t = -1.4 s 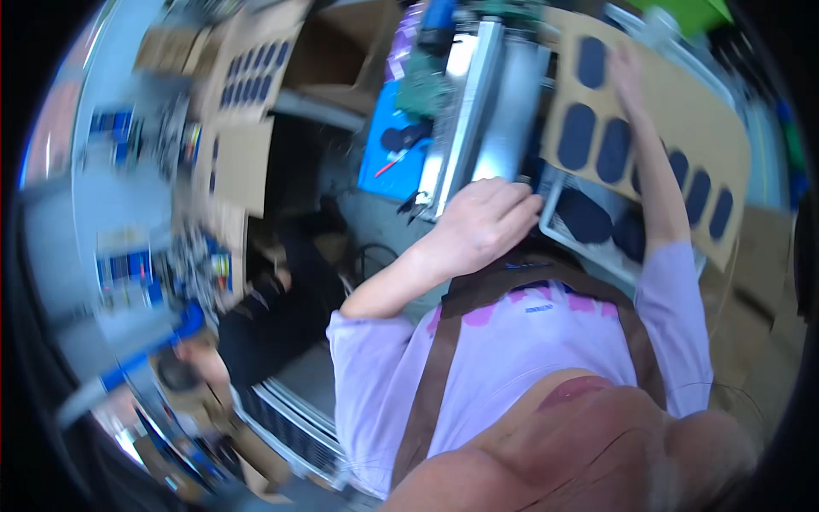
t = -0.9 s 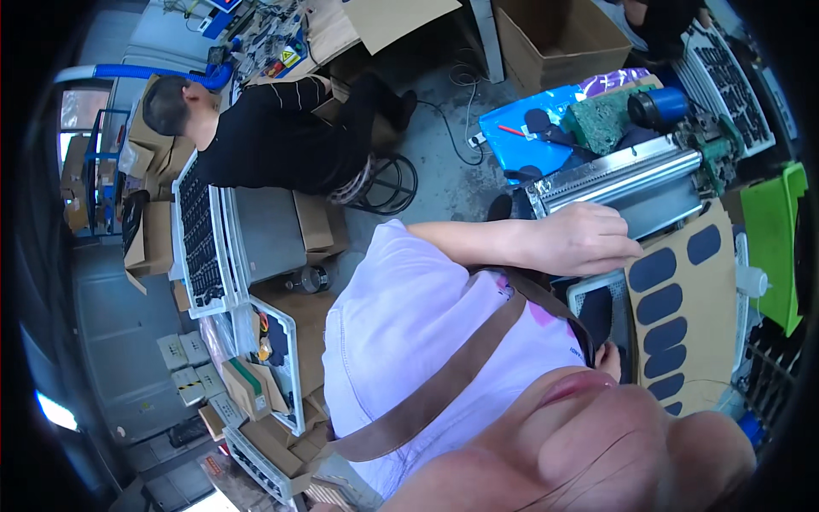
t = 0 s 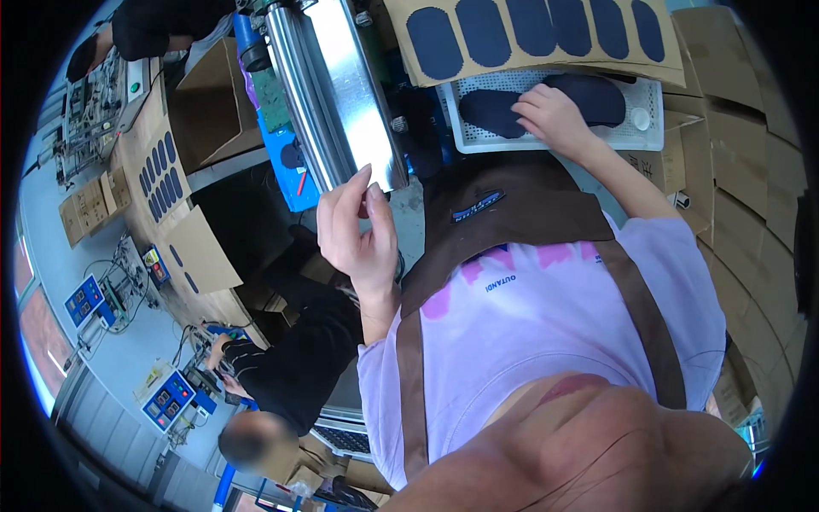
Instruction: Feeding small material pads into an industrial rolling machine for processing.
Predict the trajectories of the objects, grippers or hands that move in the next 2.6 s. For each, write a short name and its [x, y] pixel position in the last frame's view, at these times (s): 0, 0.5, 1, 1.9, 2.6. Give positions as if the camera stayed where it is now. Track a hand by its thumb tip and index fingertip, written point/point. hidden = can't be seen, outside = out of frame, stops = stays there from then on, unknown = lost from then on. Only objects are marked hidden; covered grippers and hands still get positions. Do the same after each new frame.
dark oval fabric pad: [494, 113] [500, 117] [419, 138] [349, 40] [345, 67]
left hand: [373, 184]/[367, 168] [391, 190]/[382, 170] [428, 140]/[438, 111] [252, 103]/[242, 87] [299, 80]/[308, 80]
right hand: [531, 110]/[528, 103] [522, 110]/[522, 107] [453, 144]/[437, 140] [375, 21]/[373, 15] [351, 56]/[341, 44]

